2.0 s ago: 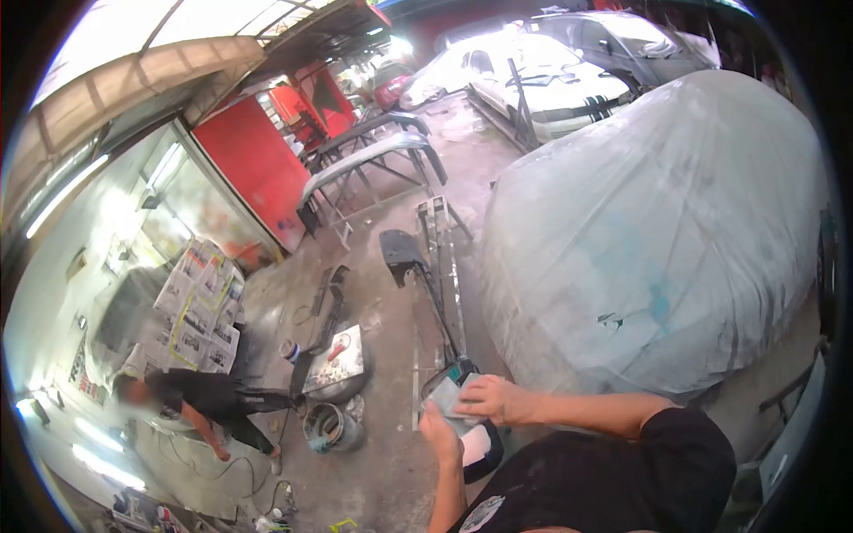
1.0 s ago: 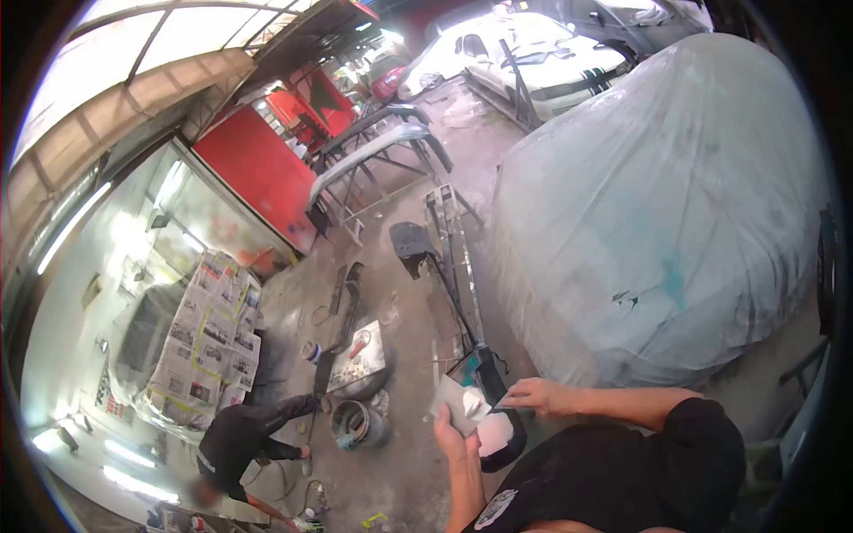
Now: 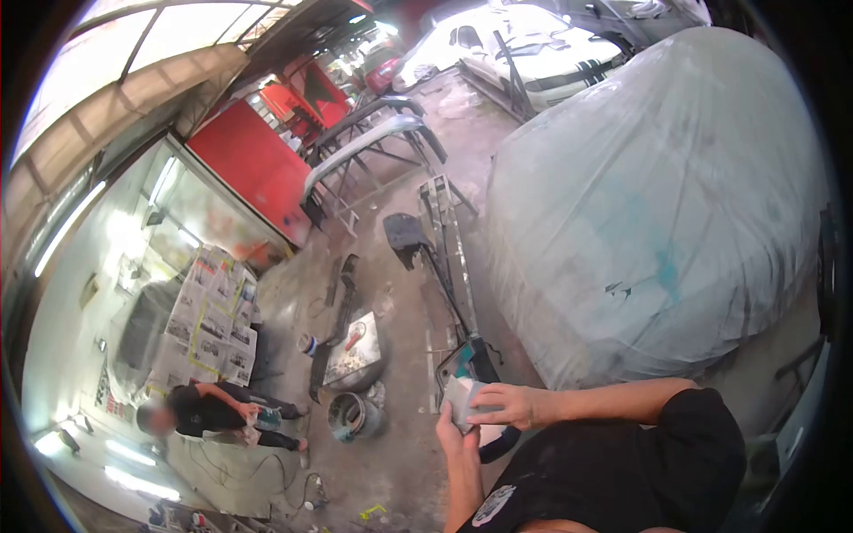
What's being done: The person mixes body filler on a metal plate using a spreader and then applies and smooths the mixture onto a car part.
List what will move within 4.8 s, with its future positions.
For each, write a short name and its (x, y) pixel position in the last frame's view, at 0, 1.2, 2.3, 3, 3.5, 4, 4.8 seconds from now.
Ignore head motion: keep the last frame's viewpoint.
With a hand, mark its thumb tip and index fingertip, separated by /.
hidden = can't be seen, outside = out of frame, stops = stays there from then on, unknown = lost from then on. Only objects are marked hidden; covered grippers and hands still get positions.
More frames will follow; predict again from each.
metal mixing plate: (458, 402) (454, 409) (421, 396) (446, 411) stops
flat metal spreader: (478, 401) (470, 410) (464, 385) (466, 382) (467, 399) (478, 406) (469, 403)
left hand: (440, 397)/(452, 386) (440, 407)/(448, 395) (393, 400)/(404, 387) (429, 404)/(435, 392) stops
right hand: (504, 415)/(468, 417) (496, 417)/(463, 422) (492, 392)/(466, 390) (481, 397)/(453, 396) (484, 417)/(458, 416) (498, 416)/(473, 419) (484, 420)/(458, 419)

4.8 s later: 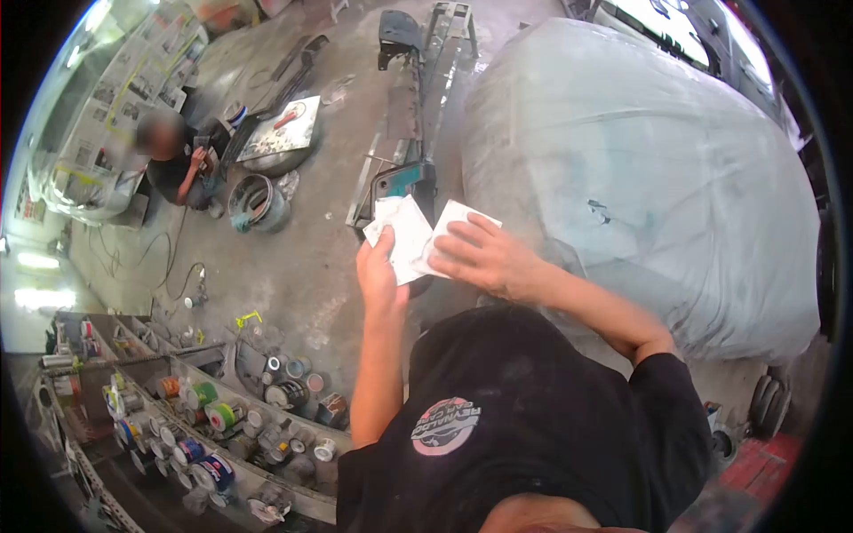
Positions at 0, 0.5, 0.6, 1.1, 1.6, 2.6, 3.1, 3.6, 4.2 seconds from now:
metal mixing plate: (403, 241) (405, 247) (408, 247) (391, 231) (411, 245) (411, 229) (419, 229) (407, 223) (416, 233)
flat metal spreader: (457, 240) (456, 253) (454, 243) (467, 261) (467, 249) (457, 239) (454, 219) (459, 239) (471, 232)
left hand: (387, 221)/(394, 209) (392, 230)/(399, 216) (392, 230)/(402, 219) (368, 220)/(377, 206) (385, 230)/(404, 215) (395, 215)/(413, 204) (396, 205)/(416, 206) (373, 201)/(395, 198) (400, 218)/(416, 205)
right hand: (465, 270)/(436, 256) (462, 281)/(435, 267) (464, 271)/(437, 255) (489, 281)/(460, 268) (499, 262)/(469, 239) (474, 264)/(442, 254) (457, 237)/(430, 222) (478, 260)/(449, 252) (494, 257)/(463, 238)

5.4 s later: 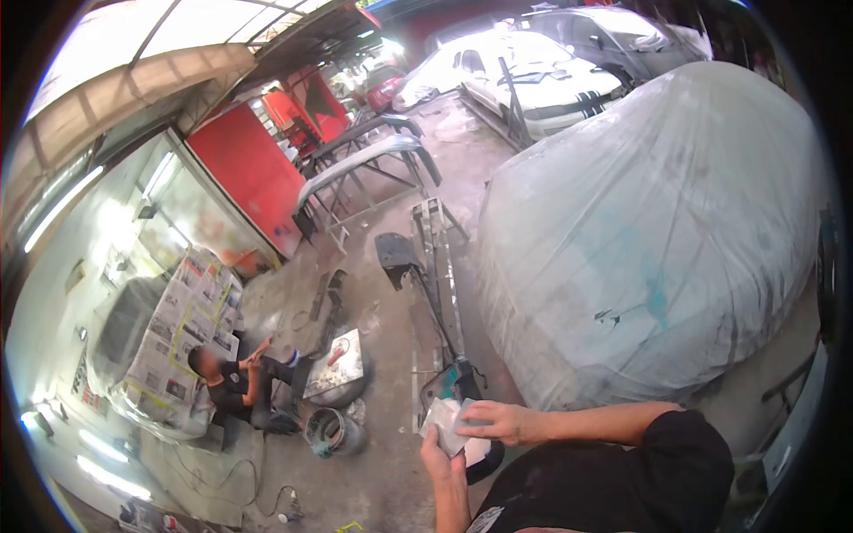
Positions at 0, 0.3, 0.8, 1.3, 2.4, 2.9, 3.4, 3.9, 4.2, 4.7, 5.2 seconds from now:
metal mixing plate: (441, 425) (428, 422) (437, 430) (450, 435) (444, 438) (456, 435) (424, 427) (431, 426) (440, 419) (430, 425) (439, 421)
flat metal spreader: (467, 421) (477, 404) (476, 428) (470, 419) (471, 433) (468, 412) (484, 430) (479, 412) (466, 410) (477, 413) (477, 388)
left hand: (428, 421)/(438, 407) (406, 418)/(419, 406) (407, 429)/(425, 418) (430, 428)/(439, 416) (430, 432)/(442, 418) (427, 426)/(446, 417) (394, 430)/(412, 419) (411, 423)/(423, 410) (419, 414)/(436, 407) (405, 422)/(417, 412) (412, 419)/(424, 408)
right hand: (490, 432)/(458, 430) (504, 411)/(475, 404) (493, 436)/(467, 436) (492, 429)/(463, 426) (496, 439)/(462, 445) (480, 425)/(454, 420) (505, 436)/(478, 439) (507, 419)/(474, 417) (482, 422)/(455, 421) (500, 422)/(470, 418) (499, 396)/(473, 389)

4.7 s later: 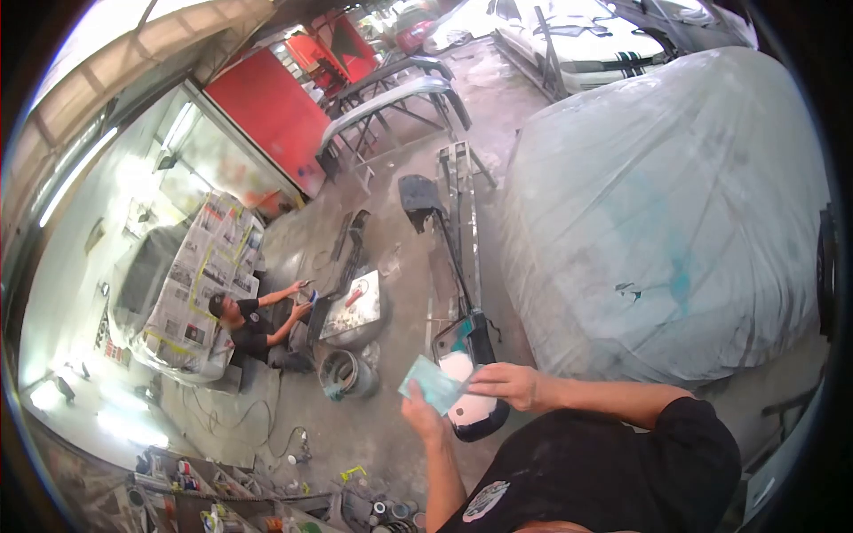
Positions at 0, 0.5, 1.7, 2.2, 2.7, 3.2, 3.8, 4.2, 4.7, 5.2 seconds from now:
metal mixing plate: (432, 385) (440, 384) (435, 394) (440, 401) (430, 398) (436, 394) (440, 394) (436, 396) (421, 387) (434, 388)
flat metal spreader: (478, 381) (482, 353) (473, 359) (461, 386) (463, 395) (452, 387) (456, 385) (458, 383) (475, 386) (477, 367)
left hand: (407, 380)/(420, 370) (413, 379)/(427, 368) (415, 387)/(423, 376) (424, 386)/(429, 377) (418, 387)/(422, 378) (419, 387)/(426, 375) (424, 387)/(429, 377) (422, 386)/(427, 376) (406, 383)/(410, 373) (411, 382)/(418, 370)
right hand: (501, 393)/(471, 385) (505, 364)/(478, 354) (492, 376)/(462, 368) (475, 398)/(451, 394) (476, 409)/(451, 407) (474, 395)/(443, 394) (470, 403)/(446, 400) (470, 401)/(446, 397) (493, 394)/(469, 394) (504, 375)/(473, 373)

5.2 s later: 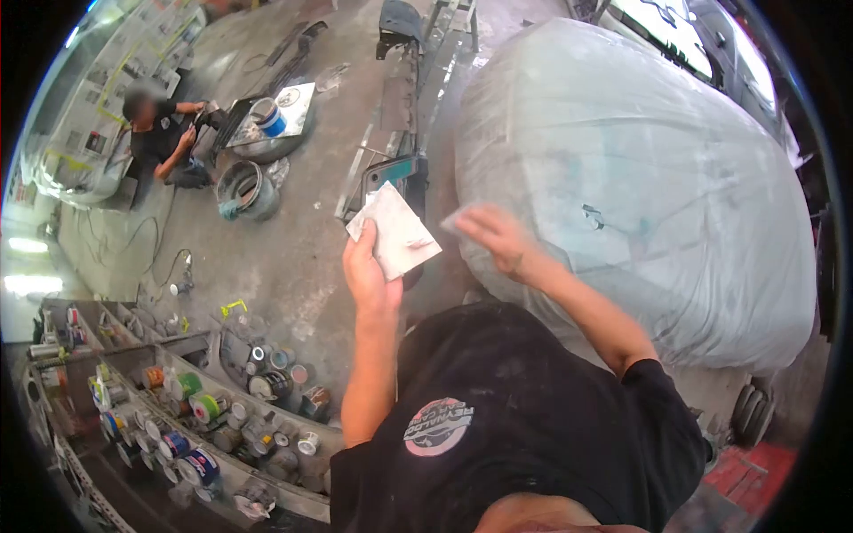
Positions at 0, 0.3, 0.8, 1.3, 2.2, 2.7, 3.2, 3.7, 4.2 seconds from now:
metal mixing plate: (395, 232) (397, 240) (398, 244) (376, 237) (403, 250) (395, 242) (404, 248) (411, 255) (394, 238)
flat metal spreader: (456, 223) (457, 241) (445, 240) (452, 259) (454, 239) (447, 254) (441, 254) (445, 234) (472, 249)
left hand: (367, 216)/(377, 201) (381, 222)/(390, 211) (384, 226)/(392, 213) (360, 224)/(367, 210) (382, 234)/(392, 220) (380, 225)/(389, 214) (382, 233)/(390, 216) (371, 242)/(390, 231) (363, 239)/(376, 226)
right hand: (483, 245)/(452, 229) (461, 271)/(434, 255) (455, 271)/(427, 256) (470, 276)/(442, 270) (460, 273)/(432, 259) (455, 277)/(426, 267) (464, 277)/(426, 263) (460, 258)/(433, 241) (498, 268)/(472, 257)

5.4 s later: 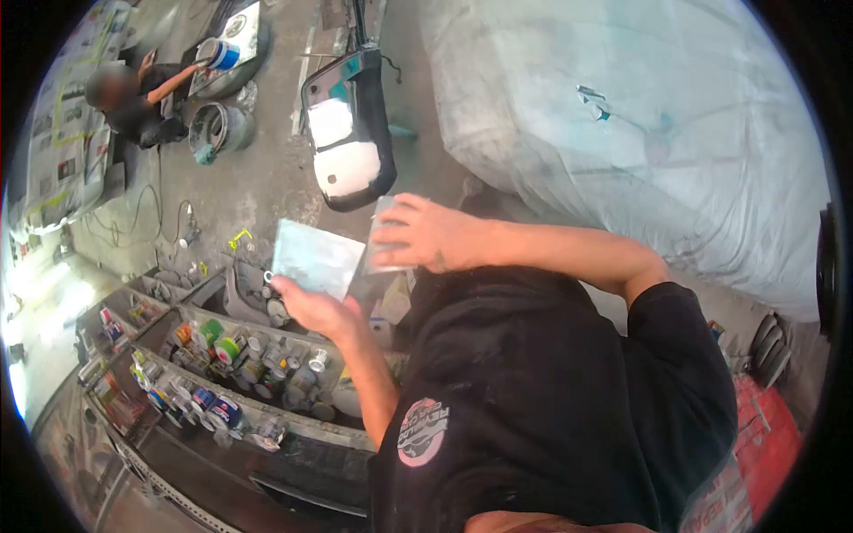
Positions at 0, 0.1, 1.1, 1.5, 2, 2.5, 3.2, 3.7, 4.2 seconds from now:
metal mixing plate: (317, 260) (288, 263) (315, 285) (324, 275) (328, 275) (304, 268) (333, 271) (302, 275) (343, 270)
flat metal spreader: (389, 235) (379, 235) (362, 270) (335, 300) (348, 238) (381, 241) (356, 227) (383, 237) (381, 229)
left hand: (274, 272)/(290, 250) (254, 282)/(268, 254) (280, 303)/(296, 278) (302, 277)/(313, 260) (286, 291)/(304, 265) (267, 289)/(282, 263) (289, 292)/(303, 264) (262, 303)/(277, 271) (303, 274)/(313, 253)
right hand: (418, 255)/(376, 257) (414, 250)/(369, 254) (393, 287)/(349, 295) (380, 304)/(332, 325) (381, 243)/(332, 244) (408, 251)/(371, 254) (390, 241)/(341, 239) (412, 249)/(372, 254) (423, 240)/(369, 250)

